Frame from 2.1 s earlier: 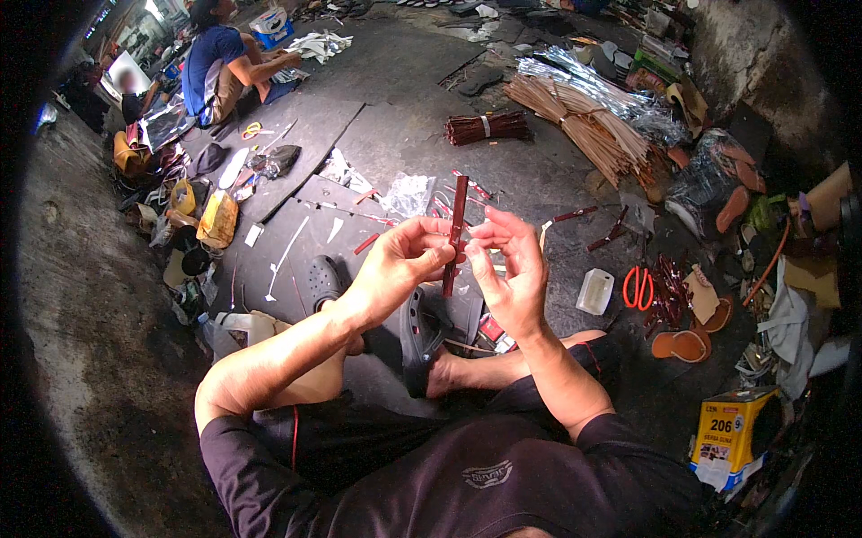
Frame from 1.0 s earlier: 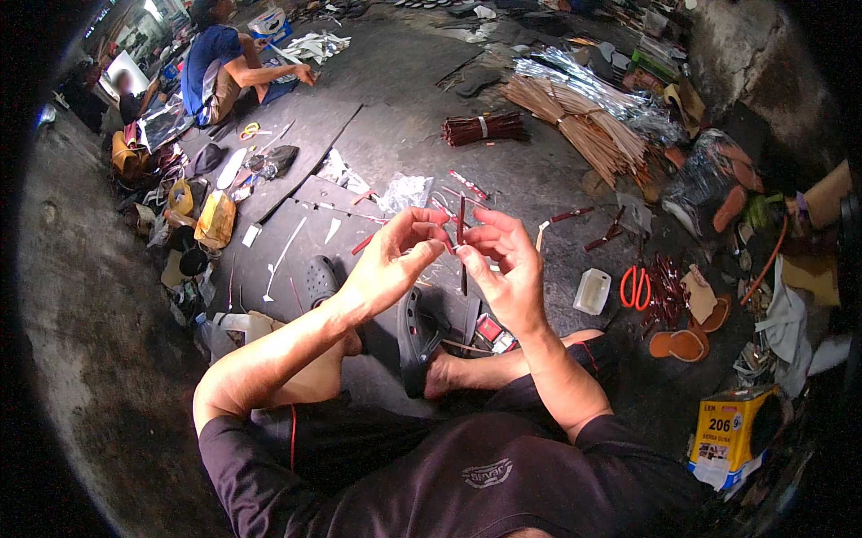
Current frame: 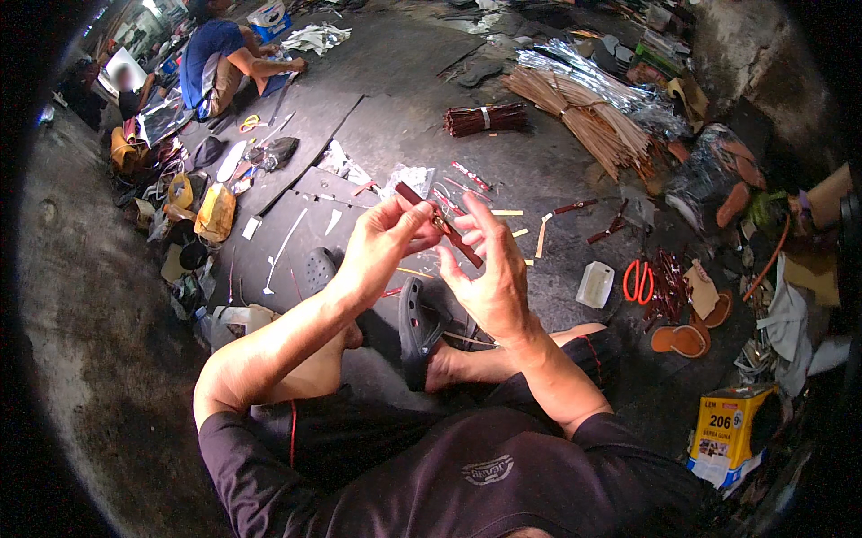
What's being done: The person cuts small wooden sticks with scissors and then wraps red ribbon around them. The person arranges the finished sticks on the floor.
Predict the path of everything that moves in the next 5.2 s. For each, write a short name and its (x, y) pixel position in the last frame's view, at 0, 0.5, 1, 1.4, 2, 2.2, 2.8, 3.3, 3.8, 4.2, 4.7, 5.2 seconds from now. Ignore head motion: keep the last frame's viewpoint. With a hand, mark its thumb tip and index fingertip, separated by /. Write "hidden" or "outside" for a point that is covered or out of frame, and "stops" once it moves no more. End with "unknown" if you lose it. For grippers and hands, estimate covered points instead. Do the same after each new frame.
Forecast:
dark red ribbon strip with metal ornament: (440, 223) (439, 219) (448, 229) (450, 248) (455, 253) (452, 250) (453, 248) (447, 232) (453, 227) (501, 238) (533, 277) (533, 275)
left hand: (424, 206)/(431, 213) (415, 204)/(428, 204) (445, 218)/(444, 224) (451, 217)/(448, 235) (444, 213)/(447, 232) (443, 212)/(444, 232) (447, 212)/(450, 236) (442, 213)/(458, 209) (449, 223)/(451, 220) (509, 244)/(504, 243) (536, 272)/(530, 282) (530, 252)/(545, 253)
right hand: (449, 251)/(469, 199) (464, 251)/(478, 215) (451, 251)/(459, 212) (460, 243)/(457, 218) (476, 236)/(458, 220) (469, 246)/(468, 218) (461, 264)/(462, 245) (462, 248)/(472, 211) (459, 246)/(465, 216) (499, 259)/(518, 228) (536, 286)/(548, 272) (555, 267)/(562, 252)

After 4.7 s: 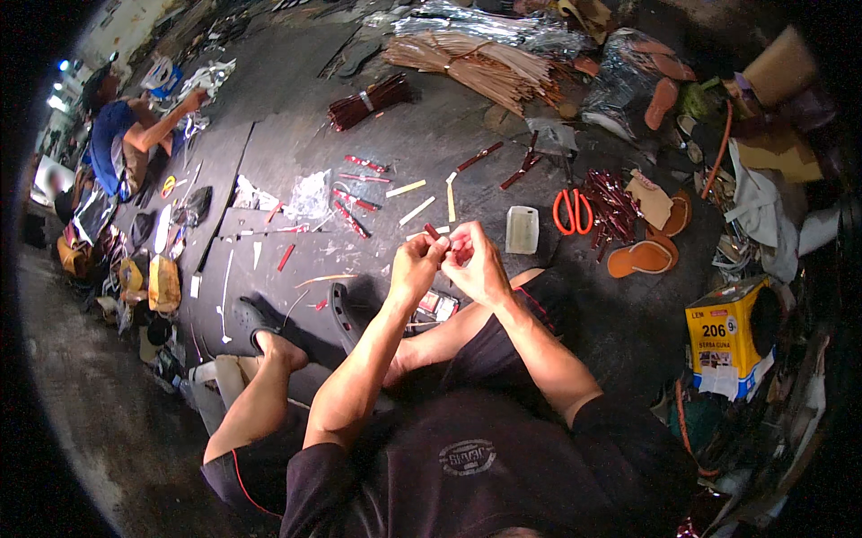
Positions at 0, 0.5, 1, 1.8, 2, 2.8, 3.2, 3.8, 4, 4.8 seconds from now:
dark red ribbon strip with metal ornament: (442, 246) (431, 247) (421, 227) (421, 216) (421, 219) (449, 231) (450, 240) (443, 238) (450, 233) (422, 251)
left hand: (444, 239)/(443, 252) (418, 225)/(439, 220) (405, 213)/(413, 196) (395, 211)/(413, 198) (406, 217)/(417, 206) (435, 236)/(453, 225) (435, 245)/(454, 236) (430, 238)/(445, 249) (445, 240)/(433, 229) (423, 251)/(411, 243)
right hand: (448, 255)/(455, 236) (451, 232)/(454, 213) (439, 238)/(449, 213) (441, 234)/(447, 215) (441, 238)/(446, 219) (452, 235)/(460, 213) (452, 248)/(462, 227) (449, 240)/(456, 224) (454, 224)/(464, 206) (446, 256)/(422, 243)

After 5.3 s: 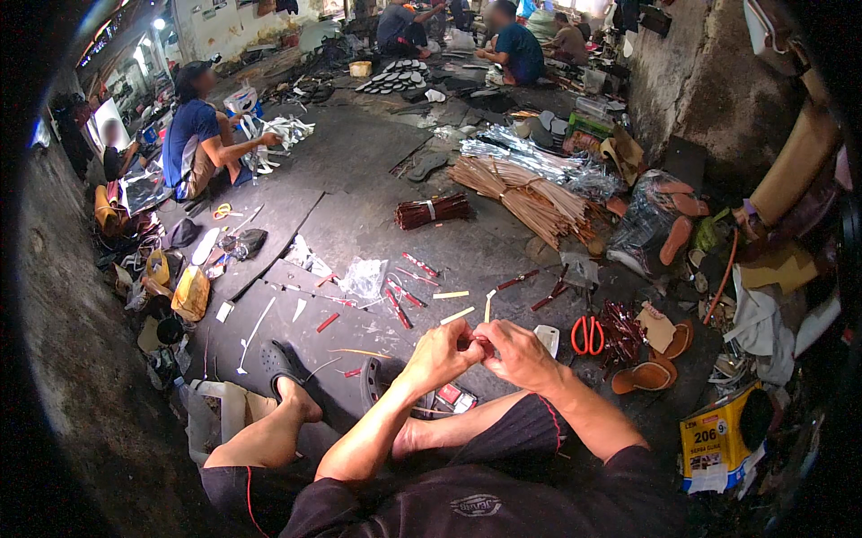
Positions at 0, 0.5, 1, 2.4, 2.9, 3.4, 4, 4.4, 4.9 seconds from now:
dark red ribbon strip with metal ornament: (480, 344) (473, 346) (484, 303) (430, 327) (433, 328) (456, 320) (461, 359) stops
orange-handled scissors: (589, 319) (589, 319) (589, 319) (589, 319) (589, 319) (587, 321) (499, 366) (480, 373) (473, 372)
left hand: (478, 345)/(466, 340) (465, 342)/(460, 347) (466, 325)/(467, 314) (427, 318)/(428, 320) (419, 323)/(421, 319) (439, 317)/(447, 312) (452, 358)/(443, 362) stops
right hand: (485, 354)/(480, 333) (480, 344)/(480, 330) (497, 305)/(503, 291) (503, 320)/(509, 312) (518, 310)/(521, 305) (587, 335)/(596, 333) (521, 372)/(492, 398) (505, 369)/(479, 413) (497, 369)/(475, 412)

